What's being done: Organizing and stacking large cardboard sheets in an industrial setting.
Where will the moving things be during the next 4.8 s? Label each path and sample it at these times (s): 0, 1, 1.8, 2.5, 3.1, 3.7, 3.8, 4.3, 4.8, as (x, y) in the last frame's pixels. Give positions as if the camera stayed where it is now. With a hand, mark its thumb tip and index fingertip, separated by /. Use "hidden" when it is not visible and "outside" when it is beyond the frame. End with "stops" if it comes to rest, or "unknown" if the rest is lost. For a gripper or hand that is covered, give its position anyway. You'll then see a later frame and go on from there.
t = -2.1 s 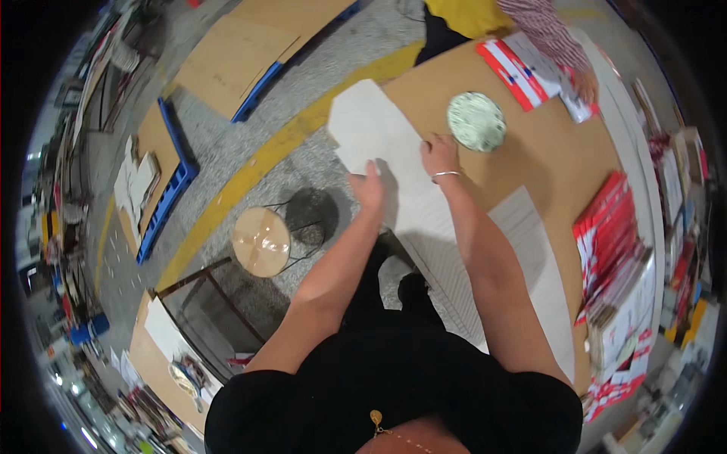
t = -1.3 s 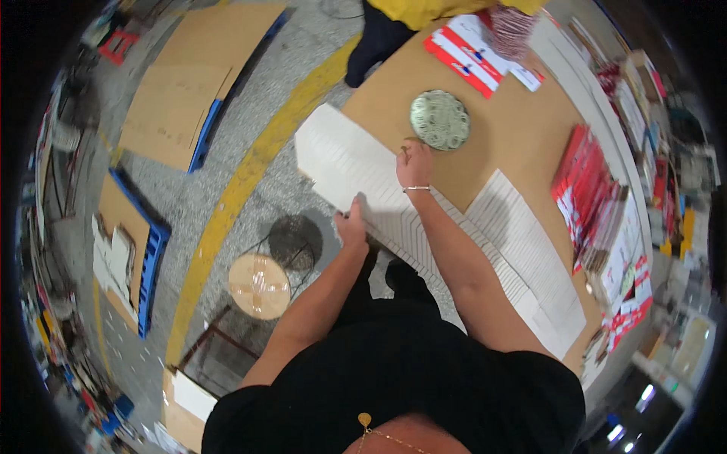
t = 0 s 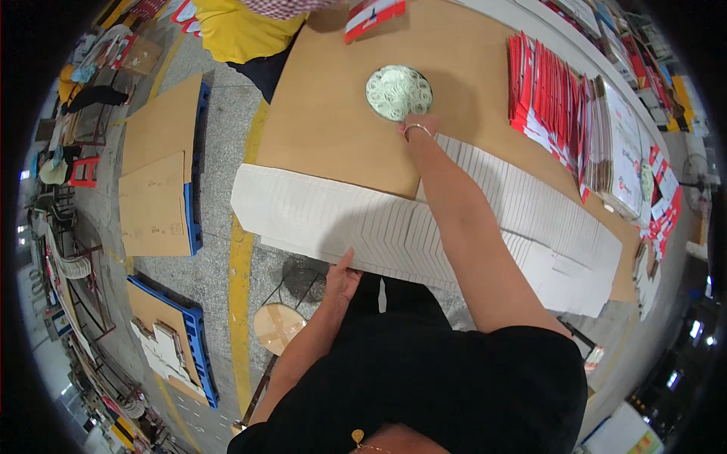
fanned stack of white cardboard sheets: (429, 227) (449, 236) (383, 211) (394, 202) (394, 204) (403, 204) (402, 202) (405, 201) (411, 199)
left hand: (351, 253)/(347, 241) (346, 247)/(340, 239) (244, 227)/(247, 220) (238, 217)/(251, 210) (242, 213)/(250, 207) (247, 209)/(256, 205) stops
right hand: (410, 115)/(416, 118) (541, 290)/(533, 290) (480, 271)/(472, 269) (443, 251)/(434, 253) (442, 260)/(433, 252) (434, 257)/(430, 253) (431, 256)/(428, 254) (431, 255)/(428, 253) (435, 251)/(433, 249)

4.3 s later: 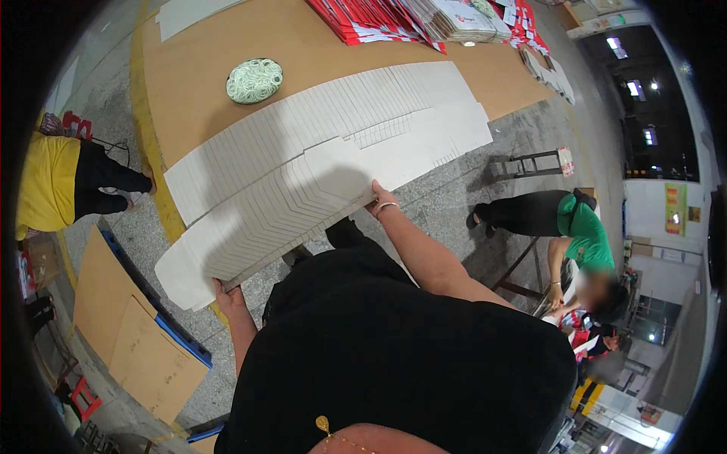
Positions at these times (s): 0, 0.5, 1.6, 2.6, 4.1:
fanned stack of white cardboard sheets: (320, 163) (324, 159) (316, 163) (338, 139) (338, 139)
left hand: (212, 278)/(215, 269) (214, 272)/(216, 263) (213, 273)/(215, 263) (229, 300)/(221, 297) (422, 49)/(422, 50)
right hand: (374, 179)/(370, 182) (374, 174)/(372, 176) (372, 173)/(368, 174) (397, 196)/(389, 203) (521, 222)/(518, 225)

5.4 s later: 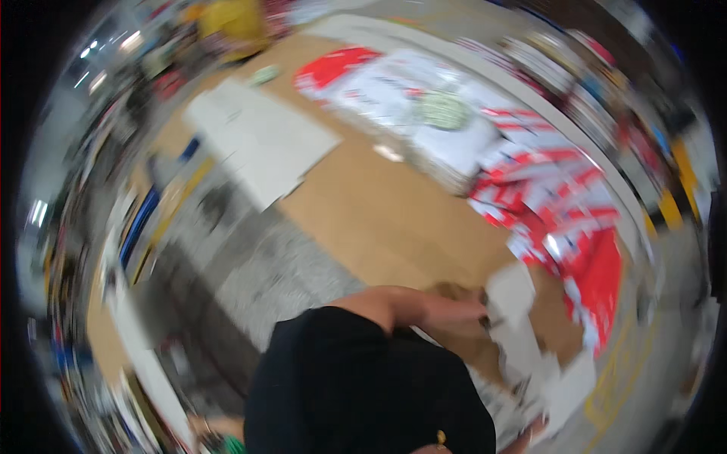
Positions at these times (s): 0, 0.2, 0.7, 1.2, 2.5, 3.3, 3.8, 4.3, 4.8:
small stack of die-cut cardboard blanks: (525, 352) (527, 342) (516, 322) (515, 315) (519, 318) (544, 346) (381, 256) (345, 249) (393, 252)
left hand: (492, 311)/(490, 298) (509, 301)/(488, 276) (508, 296)/(485, 269) (514, 296)/(492, 264) (508, 293)/(490, 263) (618, 403)/(627, 374) (547, 332)/(561, 287) (454, 291)/(459, 254) (442, 301)/(453, 264)
right hand: (538, 416)/(543, 413) (568, 397)/(576, 408) (576, 341)/(587, 346) (601, 332)/(613, 331) (588, 339)/(601, 337) outside (474, 312)/(492, 301) (367, 275)/(381, 257) (489, 323)/(507, 314)

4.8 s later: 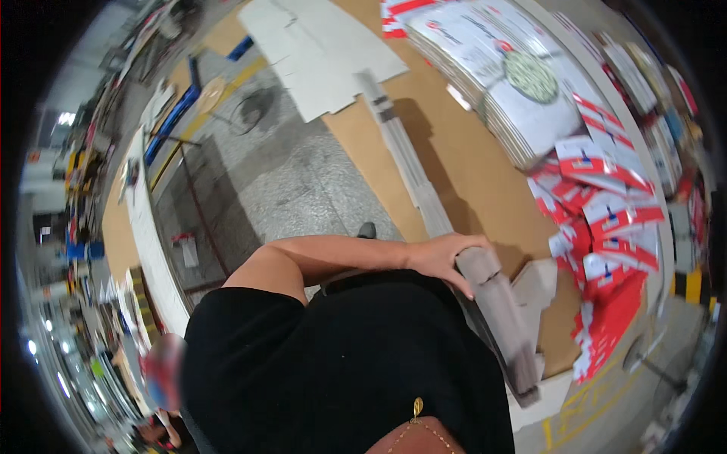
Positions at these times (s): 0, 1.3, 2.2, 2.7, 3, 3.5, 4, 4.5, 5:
small stack of die-cut cardboard blanks: (443, 227) (443, 235) (453, 280) (452, 278) (457, 275) (451, 268) (452, 260) (425, 233) (282, 163)
left hand: (472, 295)/(498, 260) (407, 178)/(415, 173) (439, 179)/(439, 170) (402, 156)/(387, 144) (415, 130)/(406, 128) (403, 128)/(391, 128) (388, 142)/(397, 145) (331, 152)/(336, 141) (177, 183)/(189, 180)
right hand: (502, 321)/(521, 319) (485, 349)/(492, 338) (505, 332)/(504, 340) (518, 329)/(507, 337) (518, 326)/(507, 334) (514, 302)/(500, 306) (523, 312)/(512, 330) (533, 214)/(536, 236) (447, 120)/(464, 141)

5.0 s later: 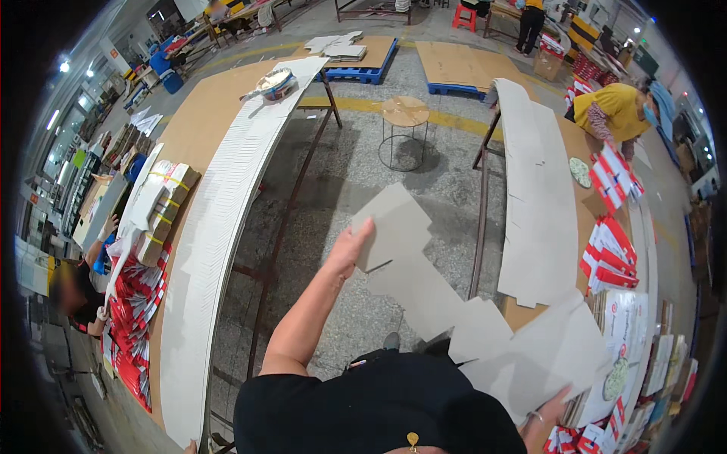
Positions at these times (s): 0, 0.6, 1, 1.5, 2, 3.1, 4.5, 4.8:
small stack of die-cut cardboard blanks: (477, 329) (487, 204) (515, 202) (522, 215) (520, 225) (523, 224) (533, 238) (524, 247)
left hand: (371, 225)/(375, 226) (382, 107)/(383, 118) (476, 112)/(474, 125) (521, 128)/(517, 140) (519, 134)/(514, 140) (518, 148)/(518, 150) (556, 153)/(552, 162) (507, 137)/(508, 150)
right hand: (568, 383)/(558, 393) (573, 272)/(567, 288) (575, 299)/(555, 321) (549, 330)/(518, 353) (543, 317)/(518, 331) (507, 253)/(533, 267) (505, 270)/(529, 288) (507, 270)/(531, 286)

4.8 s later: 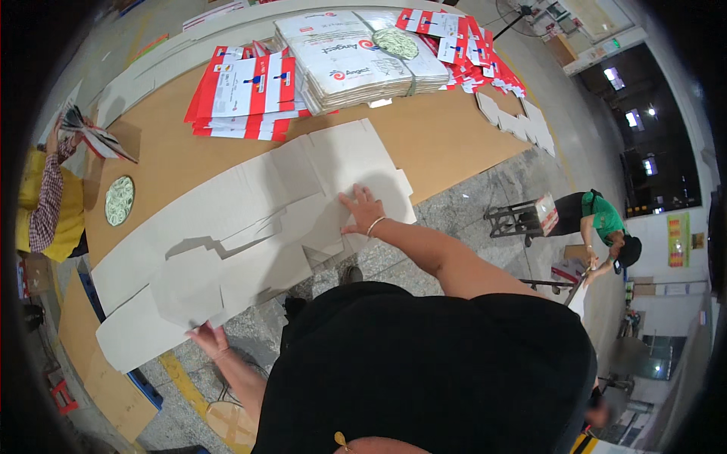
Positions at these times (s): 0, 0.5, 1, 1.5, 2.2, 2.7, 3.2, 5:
small stack of die-cut cardboard blanks: (301, 227) (317, 222) (302, 243) (284, 241) (298, 221) (296, 246) (309, 239) (292, 238)
left hand: (185, 327)/(191, 310) (263, 261)/(248, 227) (214, 295)/(207, 290) (235, 256)/(211, 238) (238, 261)/(212, 259) (230, 303)/(231, 295) (255, 270)/(234, 265) (238, 298)/(243, 298)
right hand: (345, 233)/(342, 196) (357, 229)/(353, 192) (362, 225)/(358, 189) (369, 216)/(365, 184) (377, 199)/(370, 170) (376, 216)/(370, 184) (345, 230)/(342, 195) (308, 156)/(310, 152)

